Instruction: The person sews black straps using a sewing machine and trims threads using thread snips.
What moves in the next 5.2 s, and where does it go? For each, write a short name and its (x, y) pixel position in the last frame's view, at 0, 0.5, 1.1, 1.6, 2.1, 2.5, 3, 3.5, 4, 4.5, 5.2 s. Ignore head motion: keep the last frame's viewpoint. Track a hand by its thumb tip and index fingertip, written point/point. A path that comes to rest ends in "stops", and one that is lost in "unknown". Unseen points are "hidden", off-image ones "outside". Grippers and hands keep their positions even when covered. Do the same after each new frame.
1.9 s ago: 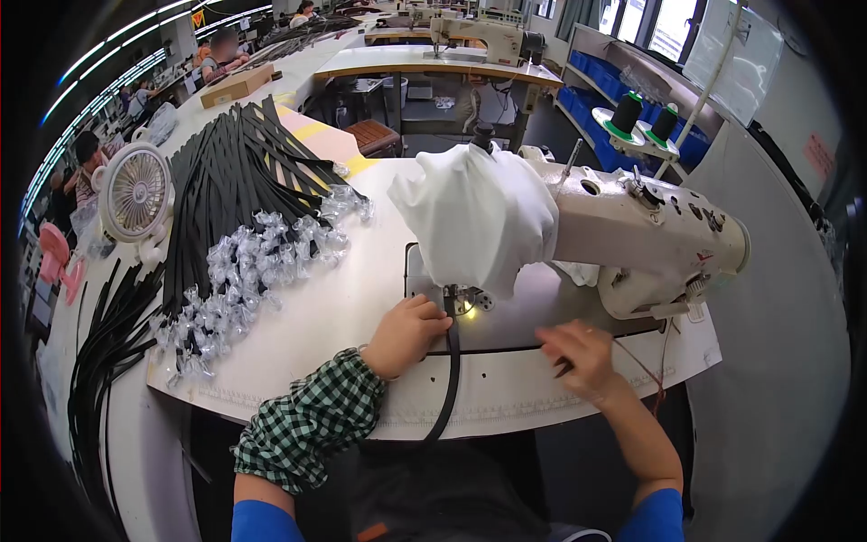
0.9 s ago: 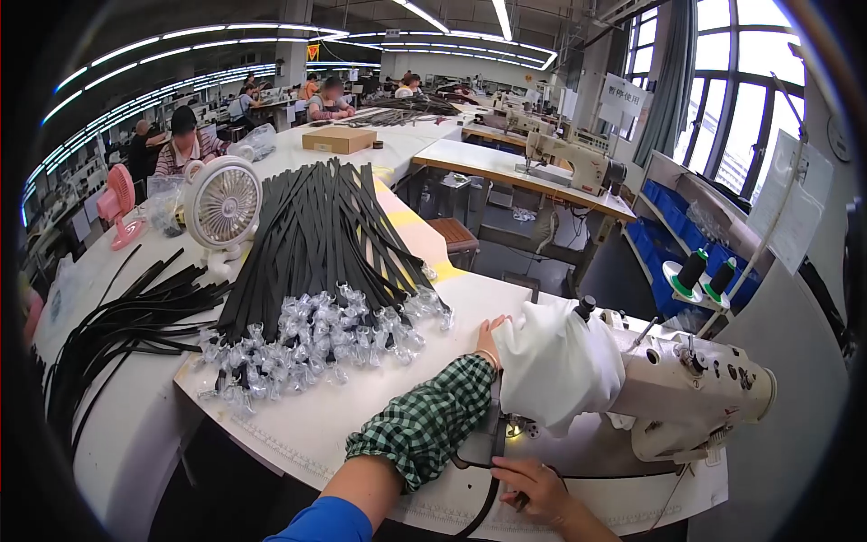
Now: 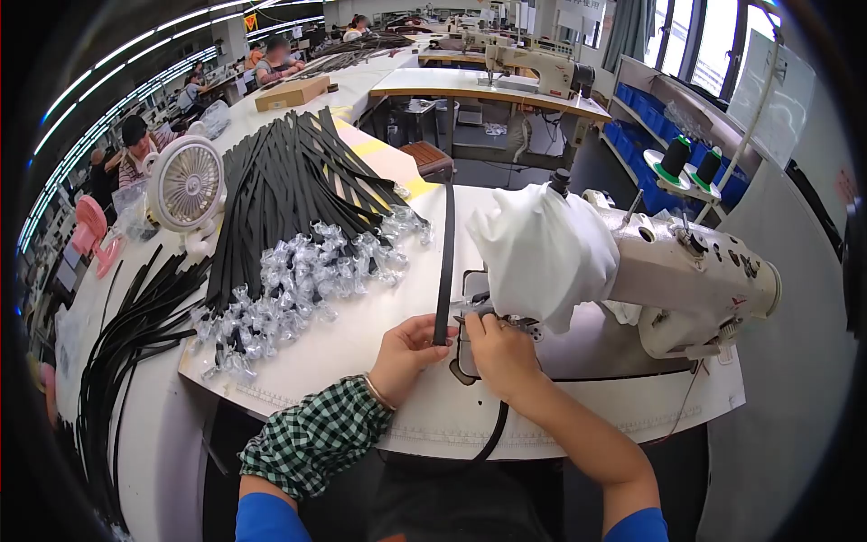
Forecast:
thread snips: (465, 320) (521, 418) (522, 417) (520, 424) (515, 427) (516, 433) stops
black strap with wrapped clasp: (446, 264) (439, 266) (206, 214) hidden hidden hidden hidden hidden hidden hidden hidden
black strap with wrapped clasp: (500, 420) (504, 409) (500, 380) (503, 391) (509, 378) (506, 369) stops
left hand: (446, 352)/(445, 319) (443, 350)/(443, 317) (77, 311)/(79, 297) (95, 402)/(95, 391) (427, 386)/(439, 373) (491, 364)/(499, 351) (492, 379)/(502, 345) stops
right hand: (477, 336)/(480, 328) (508, 409)/(500, 396) (510, 407)/(500, 397) (506, 414)/(503, 406) (504, 420)/(505, 410) (505, 425)/(508, 415) (504, 422)/(504, 411) (508, 427)/(500, 415) (513, 427)/(501, 414) (503, 423)/(503, 412) (504, 424)/(502, 413)

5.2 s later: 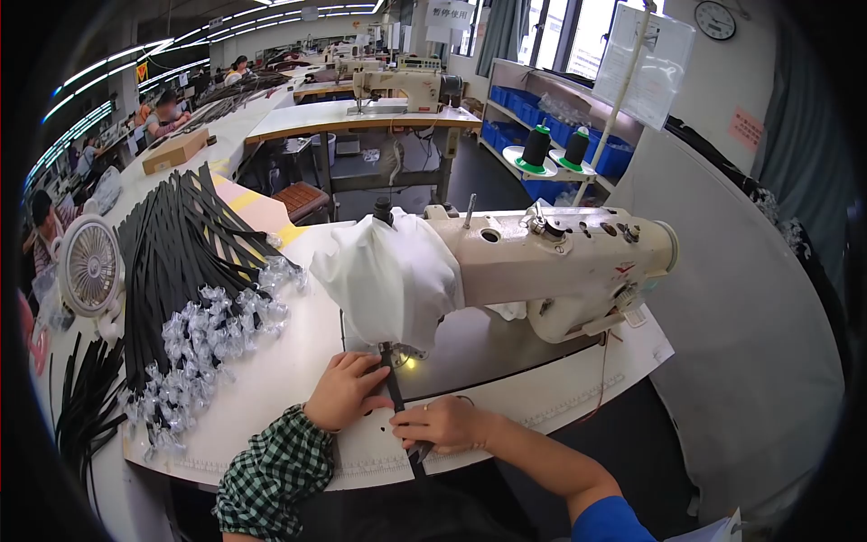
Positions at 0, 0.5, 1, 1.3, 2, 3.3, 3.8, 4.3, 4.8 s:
thread snips: (421, 451) (425, 449) (423, 443) (417, 428) (460, 417) hidden hidden hidden hidden
black strap with wrapped clasp: (394, 388) (393, 391) (391, 383) (386, 370) (380, 349) (343, 309) (346, 234) (308, 292) (307, 289)
left hand: (388, 405)/(386, 370) (389, 405)/(385, 370) (389, 405)/(386, 370) (387, 400)/(385, 373) (376, 371)/(378, 361) (377, 337)/(385, 324) (376, 337)/(380, 323) (375, 360)/(371, 357) (376, 360)/(371, 356)
right hand: (412, 444)/(404, 434) (416, 441)/(405, 433) (415, 435)/(404, 427) (411, 421)/(402, 411) (454, 411)/(439, 397) (682, 245)/(682, 244) (680, 247)/(673, 254) stops

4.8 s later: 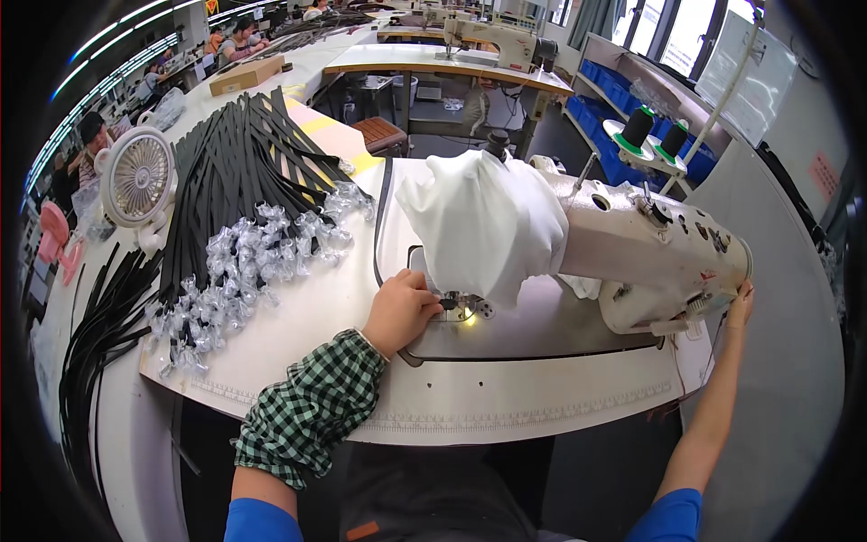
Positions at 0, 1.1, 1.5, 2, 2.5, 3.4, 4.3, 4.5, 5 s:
thread snips: hidden hidden hidden hidden hidden (537, 389) (477, 405) (478, 413) (476, 415)
black strap with wrapped clasp: (379, 221) (378, 223) (375, 222) (375, 225) (361, 270) (392, 298) (455, 392) (453, 373) (451, 364)
left hand: (438, 310)/(434, 305) (440, 304)/(438, 299) (440, 304)/(437, 299) (440, 302)/(436, 299) (456, 360)/(452, 354) (447, 401)/(454, 384) (448, 485)/(444, 475) (457, 497)/(457, 481) (406, 481)/(418, 466)
right hand: (746, 276)/(739, 279) (751, 269)/(744, 273) (757, 265)/(754, 271) (749, 265)/(744, 276) (747, 273)/(739, 280) (526, 378)/(525, 365) (458, 401)/(450, 388) (464, 402)/(452, 398) (475, 403)/(450, 401)

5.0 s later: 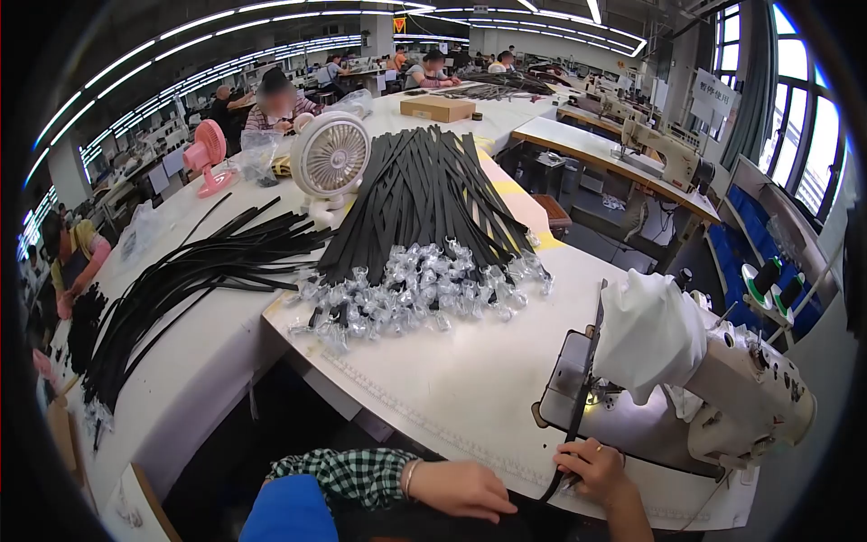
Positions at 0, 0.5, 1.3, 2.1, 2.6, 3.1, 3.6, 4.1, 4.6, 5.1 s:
thread snips: (570, 481) (571, 479) (571, 476) (569, 477) (567, 476) (568, 477) (568, 478) (568, 478) (575, 484) (584, 452)
black strap with wrapped clasp: (572, 434) (577, 414) (576, 422) (579, 416) (579, 418) (580, 417) (576, 420) (577, 418) (578, 417) (584, 395)
black strap with wrapped clasp: hidden (436, 208) (324, 340) (452, 533) (454, 464) (522, 450) (530, 453) stops
left hand: (495, 512)/(514, 502) (443, 249)/(452, 245) (388, 401)/(392, 375) (426, 539)/(457, 541) (489, 452)/(517, 442) (559, 421)/(571, 409) (561, 429)/(576, 403) (559, 430)/(577, 403) (563, 427)/(577, 402) (562, 416)/(576, 409)
right hand: (572, 471)/(559, 462) (570, 467)/(560, 457) (566, 468)/(559, 458) (564, 467)/(562, 458) (567, 471)/(563, 459) (564, 469)/(562, 456) (561, 468)/(560, 455) (563, 470)/(562, 456) (575, 480)/(568, 460) (586, 452)/(579, 426)

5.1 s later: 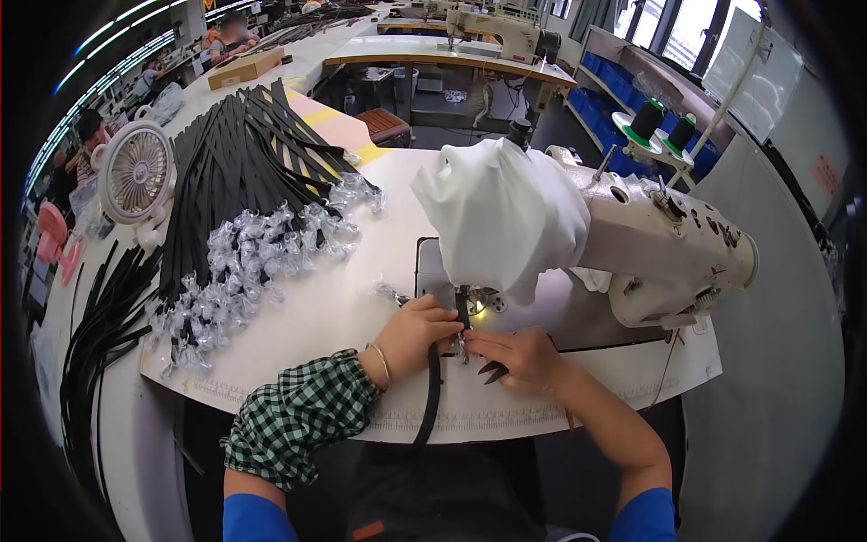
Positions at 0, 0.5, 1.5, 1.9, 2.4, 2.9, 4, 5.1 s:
thread snips: (493, 371) (528, 364) hidden hidden hidden hidden hidden hidden
black strap with wrapped clasp: (432, 400) (462, 401) stops
left hand: (446, 342)/(459, 328) (463, 340)/(465, 315) (448, 326)/(464, 309) (447, 325)/(463, 306) stops
right hand: (496, 369)/(471, 347) (525, 357)/(512, 332) (755, 279)/(746, 277) (753, 264)/(746, 269) (760, 255)/(758, 260) (755, 267)/(748, 273) (760, 265)/(757, 268) (754, 266)/(750, 273)

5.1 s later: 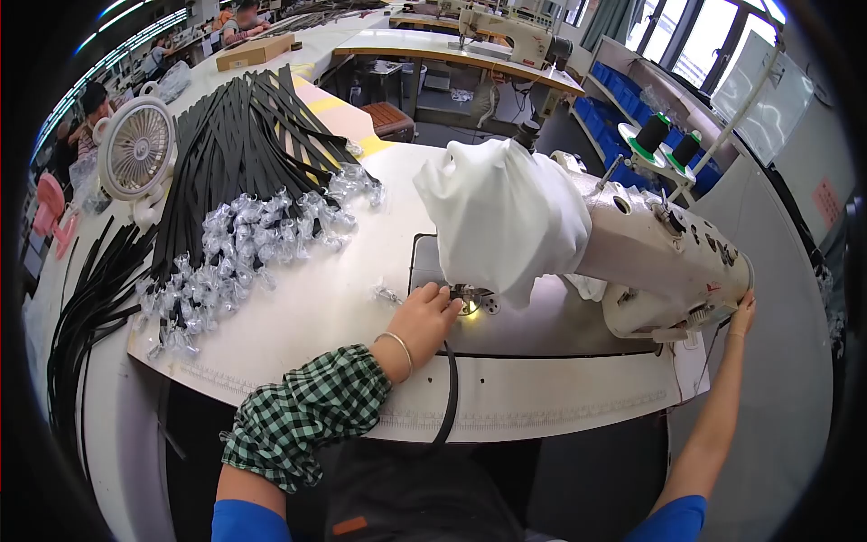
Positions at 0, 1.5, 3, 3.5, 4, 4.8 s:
black strap with wrapped clasp: (452, 396) (452, 392) (436, 376) (450, 375) stops
right hand: (748, 286)/(744, 292) (744, 302)/(733, 295) (755, 265)/(751, 270) (749, 255)/(746, 263) (749, 294)/(742, 292) (753, 279)/(744, 286)

